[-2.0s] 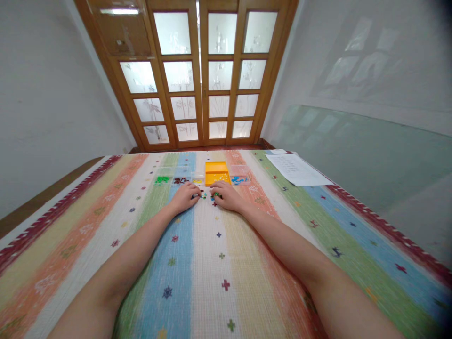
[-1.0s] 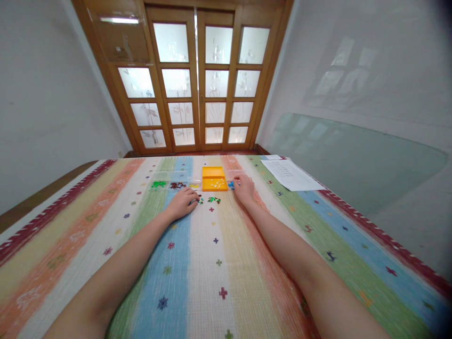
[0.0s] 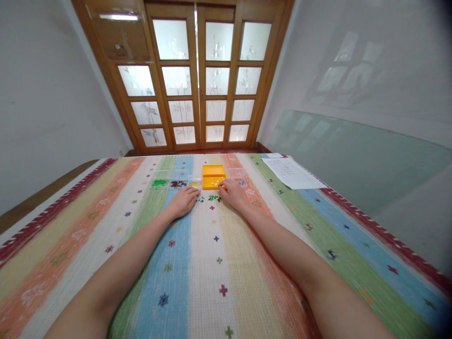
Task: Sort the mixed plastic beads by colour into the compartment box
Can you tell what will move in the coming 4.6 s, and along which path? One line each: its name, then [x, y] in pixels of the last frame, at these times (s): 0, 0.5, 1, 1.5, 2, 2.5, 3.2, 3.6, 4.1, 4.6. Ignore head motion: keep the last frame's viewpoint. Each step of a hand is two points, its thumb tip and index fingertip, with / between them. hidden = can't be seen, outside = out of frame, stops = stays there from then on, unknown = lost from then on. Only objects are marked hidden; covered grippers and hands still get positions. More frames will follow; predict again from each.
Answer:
dark red bead: [199, 192] [179, 181] hidden hidden hidden hidden hidden hidden hidden hidden
green bead: hidden hidden hidden hidden hidden [197, 195] [188, 181] [160, 178] hidden hidden
left hand: [197, 198]/[202, 193] [178, 183]/[182, 181] [196, 198]/[201, 196] [195, 198]/[200, 195] [196, 199]/[201, 196] [195, 198]/[201, 196] [186, 186]/[191, 181] [160, 179]/[163, 175] [184, 187]/[188, 186] [195, 199]/[199, 196]

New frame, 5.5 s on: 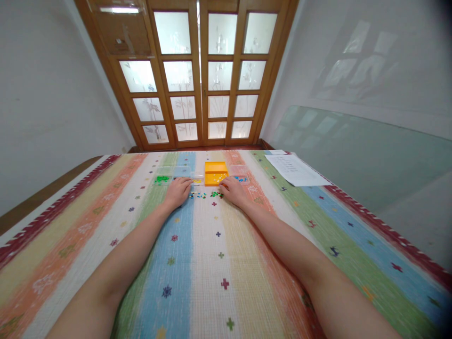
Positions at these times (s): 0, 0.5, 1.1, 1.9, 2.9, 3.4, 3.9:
green bead: [191, 183] [163, 175] hidden hidden hidden hidden hidden
left hand: [191, 186]/[195, 183] [161, 176]/[166, 174] [184, 185]/[186, 186] [195, 194]/[196, 194] [201, 199]/[205, 199] [195, 193]/[197, 194] [196, 195]/[198, 196]
right hand: [221, 186]/[219, 188] [221, 186]/[219, 188] [221, 186]/[220, 188] [213, 193]/[212, 194] [210, 198]/[206, 196] stops

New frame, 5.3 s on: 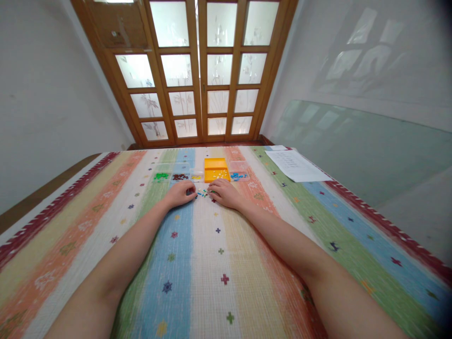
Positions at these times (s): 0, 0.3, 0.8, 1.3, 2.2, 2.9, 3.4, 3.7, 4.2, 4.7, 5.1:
dark red bead: hidden [198, 193] [198, 192] [187, 178] [178, 176] hidden hidden hidden hidden hidden hidden
blue bead: hidden hidden hidden hidden hidden hidden hidden hidden [195, 196] [198, 193] [233, 172]
left hand: [195, 194]/[195, 193] [197, 194]/[199, 195] [198, 194]/[199, 194] [187, 180]/[188, 180] [179, 178]/[180, 173] [183, 180]/[186, 176] [183, 181]/[187, 177] [184, 181]/[187, 177] [184, 182]/[189, 177] [186, 183]/[189, 178] [189, 186]/[192, 184]
right hand: [210, 194]/[207, 193] [211, 194]/[208, 193] [211, 194]/[208, 193] [210, 194]/[207, 193] [209, 197]/[202, 194] [224, 177]/[219, 171] [233, 171]/[229, 168] [215, 187]/[211, 186] [201, 207]/[193, 203] [205, 201]/[195, 198] [232, 172]/[228, 166]

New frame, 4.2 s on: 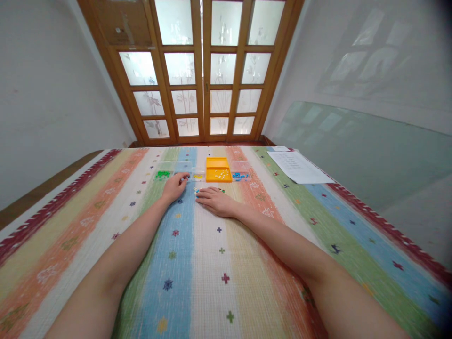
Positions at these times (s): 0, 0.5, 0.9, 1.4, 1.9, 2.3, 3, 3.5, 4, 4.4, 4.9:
blue bead: [197, 195] [199, 192] [235, 172] hidden hidden hidden hidden hidden hidden hidden hidden
white bead: hidden hidden hidden hidden hidden [204, 191] [219, 171] hidden hidden hidden hidden
left hand: [186, 181]/[191, 176] [187, 182]/[191, 176] [190, 184]/[194, 183] [192, 189]/[195, 189] stops
right hand: [203, 206]/[194, 202] [206, 200]/[197, 197] [234, 172]/[230, 166] [225, 178]/[220, 174] [208, 196]/[202, 192] [207, 197]/[202, 193] [220, 177]/[216, 171] [221, 178]/[218, 172] [206, 197]/[200, 193] [205, 197]/[200, 193] [215, 182]/[211, 177]

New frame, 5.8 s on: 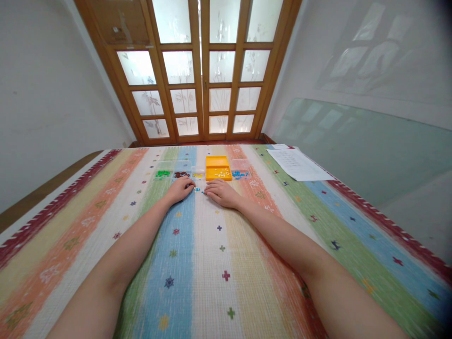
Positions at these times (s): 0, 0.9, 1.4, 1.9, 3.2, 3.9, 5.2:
left hand: [193, 187]/[195, 188] [193, 186]/[196, 188] [193, 187]/[195, 188] [193, 187]/[195, 188] [193, 187]/[195, 188] [193, 187]/[195, 188] [203, 192]/[208, 191]
right hand: [207, 195]/[203, 196] [208, 193]/[204, 196] [214, 181]/[209, 181] [226, 173]/[222, 170] [220, 187]/[219, 189] [216, 189]/[214, 192] [214, 188]/[211, 189]

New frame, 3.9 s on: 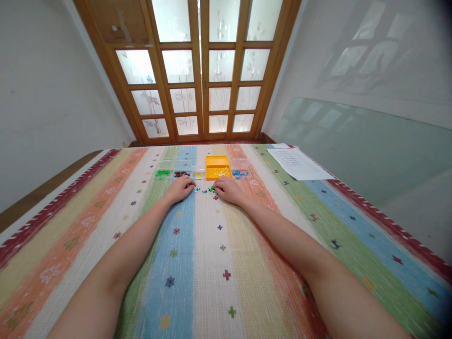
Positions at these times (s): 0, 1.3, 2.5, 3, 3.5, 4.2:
left hand: [193, 186]/[196, 187] [203, 192]/[208, 191] [175, 173]/[180, 172] [190, 185]/[194, 184] [188, 185]/[189, 185] [180, 177]/[181, 176]

